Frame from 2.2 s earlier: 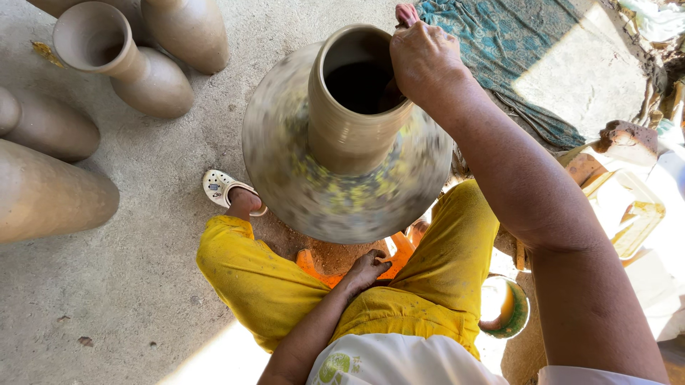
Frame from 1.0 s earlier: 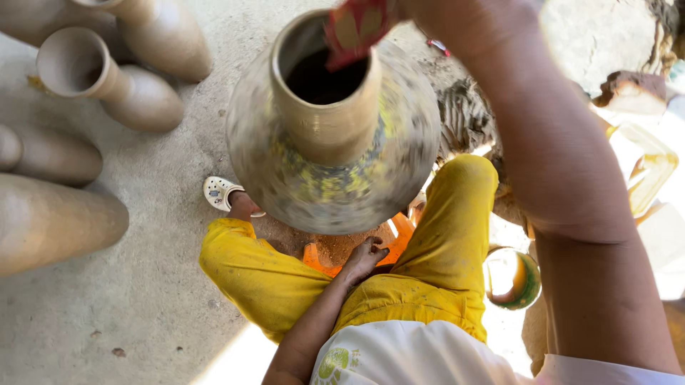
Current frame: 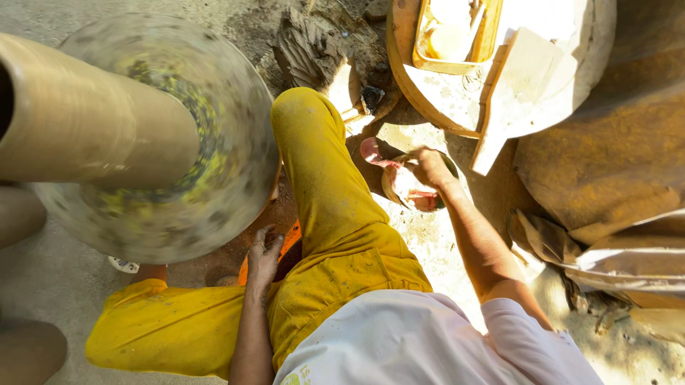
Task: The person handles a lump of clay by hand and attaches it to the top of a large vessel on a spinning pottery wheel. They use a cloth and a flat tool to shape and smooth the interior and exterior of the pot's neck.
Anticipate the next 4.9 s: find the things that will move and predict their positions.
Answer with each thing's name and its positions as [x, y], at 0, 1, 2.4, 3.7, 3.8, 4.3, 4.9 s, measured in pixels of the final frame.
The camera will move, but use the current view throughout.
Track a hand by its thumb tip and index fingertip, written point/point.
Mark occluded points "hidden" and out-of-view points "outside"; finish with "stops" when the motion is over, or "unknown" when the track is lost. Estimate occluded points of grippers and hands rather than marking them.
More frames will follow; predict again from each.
left hand: [280, 236]/[273, 226] [204, 221]/[194, 218] [79, 76]/[129, 99] [79, 70]/[125, 101] [78, 70]/[124, 102] [74, 68]/[121, 104] [72, 66]/[120, 106]
right hand: [406, 171]/[400, 165] [444, 180]/[446, 171] [158, 83]/[136, 68] [156, 81]/[123, 63] [154, 80]/[124, 63] [145, 77]/[118, 62] [142, 78]/[111, 63]

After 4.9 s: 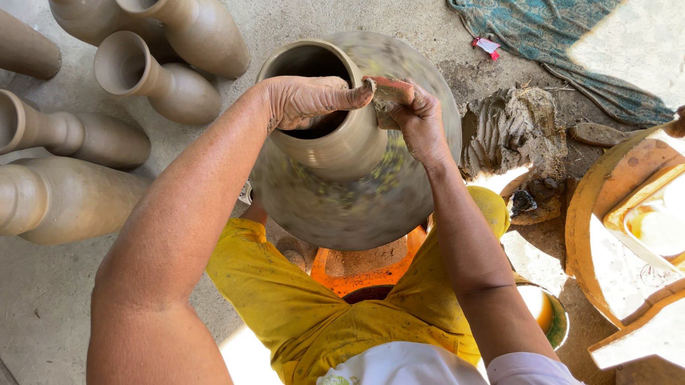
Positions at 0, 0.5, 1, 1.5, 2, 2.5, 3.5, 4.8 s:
tall cylindrical clay vessel: [323, 111] [325, 111] [322, 110] [322, 107] [328, 100] [327, 100] [335, 92] [329, 105]
round pottery wheel: [355, 141] [355, 141] [355, 141] [355, 141] [355, 141] [333, 139] [352, 138] [352, 138]
left hand: [366, 94]/[356, 119] [367, 93]/[354, 123] [369, 93]/[353, 126] [363, 83]/[340, 116] [223, 100]/[208, 95] [325, 225]/[304, 227] [349, 251]/[349, 247] [371, 47]/[344, 102]

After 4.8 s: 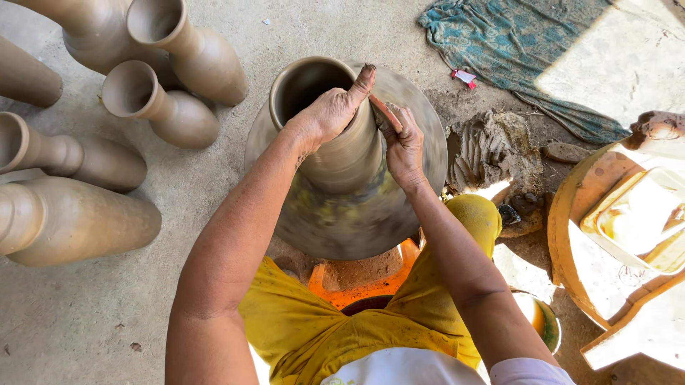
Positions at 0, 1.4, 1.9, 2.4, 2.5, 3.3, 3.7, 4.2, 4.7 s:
left hand: [369, 73]/[344, 121] [378, 76]/[339, 118] [380, 80]/[346, 125] [379, 79]/[339, 120] [379, 79]/[339, 120] [378, 79]/[339, 117] [377, 78]/[342, 121] [378, 79]/[359, 119] [382, 83]/[364, 123]

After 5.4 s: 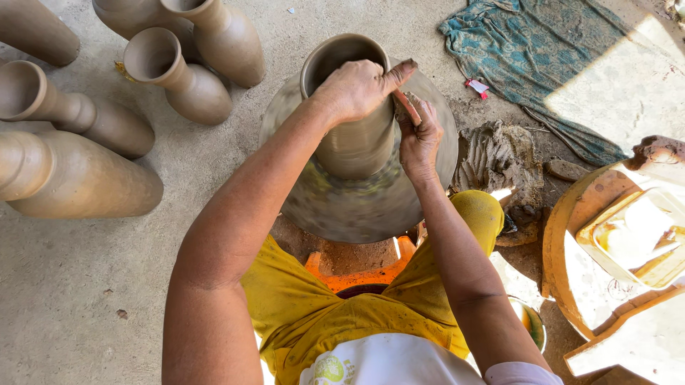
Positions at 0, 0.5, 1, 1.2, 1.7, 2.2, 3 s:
left hand: [413, 64]/[376, 95] [236, 67]/[218, 64] [378, 250]/[378, 254] [388, 263]/[385, 257] stops

